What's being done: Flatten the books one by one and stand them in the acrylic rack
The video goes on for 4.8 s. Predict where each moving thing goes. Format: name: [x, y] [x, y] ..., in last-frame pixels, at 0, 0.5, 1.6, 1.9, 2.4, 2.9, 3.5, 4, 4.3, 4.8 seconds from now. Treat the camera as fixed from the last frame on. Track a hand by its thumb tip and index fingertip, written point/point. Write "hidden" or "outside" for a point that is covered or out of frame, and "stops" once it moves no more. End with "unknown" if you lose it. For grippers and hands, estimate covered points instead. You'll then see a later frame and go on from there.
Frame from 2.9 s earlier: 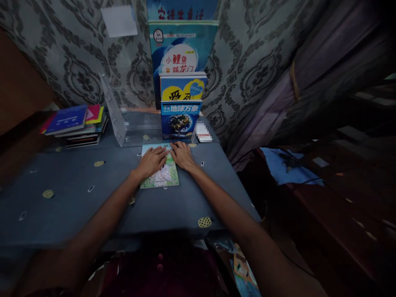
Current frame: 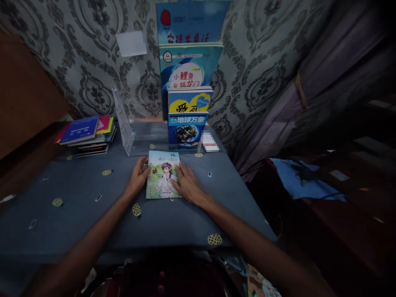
light green book with a girl on the cover: [164, 173] [166, 173] [166, 182] [166, 182] [166, 183] [166, 183] [166, 184] [166, 184] [166, 184] [166, 179]
left hand: [152, 167]/[149, 158] [155, 167]/[152, 160] [168, 168]/[172, 163] [174, 167]/[179, 161] [174, 167]/[179, 161] [170, 166]/[175, 162] [172, 174]/[181, 173] [173, 170]/[179, 165] [174, 170]/[180, 164] [182, 219]/[186, 186]
right hand: [171, 180]/[174, 167] [175, 175]/[175, 164] [181, 172]/[174, 167] [182, 171]/[174, 166] [185, 165]/[177, 162] [184, 167]/[174, 160] [183, 167]/[173, 161] [179, 169]/[174, 160] stops

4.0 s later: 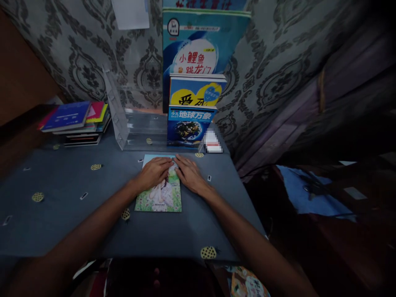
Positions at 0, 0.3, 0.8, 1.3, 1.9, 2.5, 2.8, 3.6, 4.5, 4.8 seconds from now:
light green book with a girl on the cover: [160, 184] [159, 184] [160, 180] [162, 172] stops
left hand: [168, 169]/[175, 165] [170, 170]/[176, 163] [174, 226]/[181, 189] [175, 203]/[180, 181] [177, 167]/[178, 155] [177, 166]/[179, 155] [176, 167]/[178, 158] [173, 198]/[184, 196] [160, 207]/[171, 202] [146, 206]/[159, 200]
right hand: [176, 169]/[171, 158] [175, 170]/[172, 156] [176, 171]/[171, 160] [176, 169]/[172, 159] [179, 167]/[175, 153] [180, 168]/[175, 153] [181, 168]/[176, 151] [178, 167]/[175, 154] [178, 194]/[174, 177] [178, 196]/[175, 178]

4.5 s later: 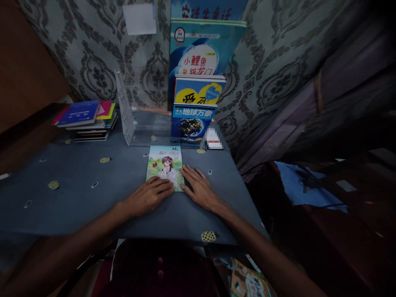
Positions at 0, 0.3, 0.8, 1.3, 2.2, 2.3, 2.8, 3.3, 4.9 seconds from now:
light green book with a girl on the cover: [165, 167] [165, 167] [165, 168] [165, 167] [167, 165] [168, 166] [169, 164] [174, 153] [200, 114]
left hand: [165, 195]/[175, 191] [152, 194]/[164, 189] [154, 175]/[159, 166] [155, 161]/[154, 152] [154, 157]/[154, 152] [153, 157]/[153, 153] [155, 153]/[155, 150] [159, 145]/[159, 138] [178, 118]/[181, 107]
right hand: [181, 185]/[177, 170] [181, 186]/[178, 171] [176, 185]/[176, 168] [168, 167]/[172, 156] [182, 155]/[176, 154] [182, 155]/[176, 155] [184, 154]/[177, 153] [194, 149]/[186, 140] [216, 118]/[215, 108]

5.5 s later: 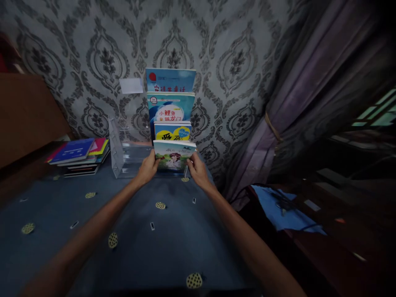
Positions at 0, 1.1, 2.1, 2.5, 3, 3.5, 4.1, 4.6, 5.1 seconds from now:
left hand: [159, 159]/[160, 154] [159, 162]/[157, 159] [155, 164]/[156, 155] [150, 172]/[151, 161] [155, 155]/[156, 159] [156, 155]/[156, 156] [157, 155]/[157, 149] stops
right hand: [187, 159]/[184, 155] [186, 161]/[184, 154] [186, 163]/[185, 157] [185, 166]/[185, 160] [186, 158]/[184, 158] [187, 156]/[185, 155] [188, 150]/[185, 147] [188, 151]/[185, 147] [188, 154]/[186, 151]

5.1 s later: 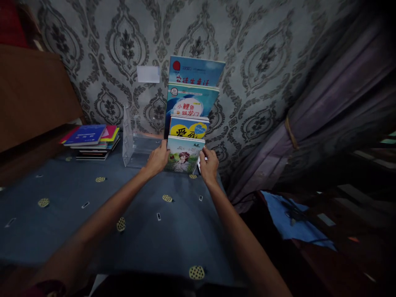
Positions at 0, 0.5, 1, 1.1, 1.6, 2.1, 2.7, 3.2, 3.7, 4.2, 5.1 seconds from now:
dark blue booklet with white lettering: [86, 134] [86, 134] [86, 134] [86, 134] [86, 134] [86, 133] [84, 135] [84, 152] [112, 175] [145, 202] [144, 202]
left hand: [168, 151]/[169, 145] [160, 156]/[161, 146] [137, 197]/[139, 167] [138, 203]/[141, 168] [136, 198]/[140, 170] [98, 147]/[96, 135] [91, 143]/[93, 140] [96, 167]/[99, 168] unknown
right hand: [201, 151]/[198, 148] [202, 156]/[203, 152] [150, 200]/[151, 175] [149, 202]/[151, 173] [150, 199]/[153, 174] [152, 189]/[152, 187] [152, 189]/[152, 188] [152, 190]/[152, 188] [157, 185]/[155, 184] [152, 196]/[148, 187] [161, 199]/[156, 191]

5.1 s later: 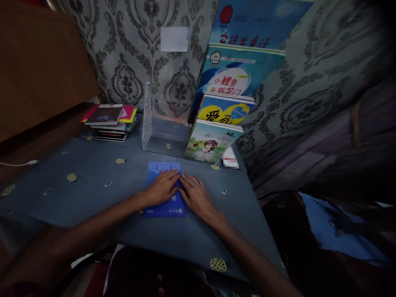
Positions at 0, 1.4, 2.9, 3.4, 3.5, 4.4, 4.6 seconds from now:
dark blue booklet with white lettering: [165, 190] [174, 195] [172, 197] [175, 197] [175, 196] [182, 194] [181, 195]
left hand: [176, 187]/[182, 177] [175, 181]/[175, 170] [149, 202]/[160, 198] [158, 208]/[162, 207] [164, 193]/[168, 190] [183, 218]/[197, 221] [181, 229]/[198, 231]
right hand: [181, 188]/[175, 178] [178, 178]/[175, 168] [180, 180]/[177, 171] [184, 179]/[179, 171] [189, 178]/[183, 167] [192, 177]/[187, 165] [191, 178]/[186, 167]

